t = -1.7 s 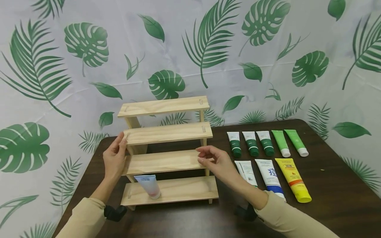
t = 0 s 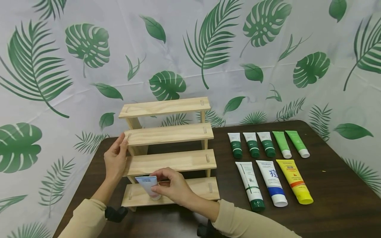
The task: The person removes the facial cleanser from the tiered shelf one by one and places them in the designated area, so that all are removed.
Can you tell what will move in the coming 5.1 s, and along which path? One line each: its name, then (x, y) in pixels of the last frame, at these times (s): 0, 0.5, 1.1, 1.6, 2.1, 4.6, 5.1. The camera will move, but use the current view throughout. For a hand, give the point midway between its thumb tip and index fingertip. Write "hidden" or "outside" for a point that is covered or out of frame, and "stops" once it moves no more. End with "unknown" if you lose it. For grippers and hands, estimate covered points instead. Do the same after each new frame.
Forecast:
light blue and pink cleanser tube: (149, 186) (150, 186) (159, 183) (191, 172) (232, 159) hidden hidden
right hand: (153, 182) (154, 182) (163, 178) (196, 166) (237, 152) unknown

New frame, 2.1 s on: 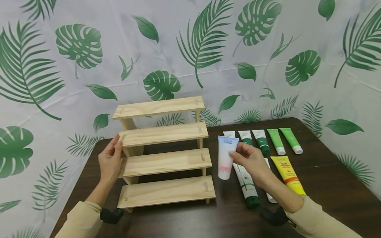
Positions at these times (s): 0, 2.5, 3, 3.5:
light blue and pink cleanser tube: (226, 157) hidden hidden (308, 173)

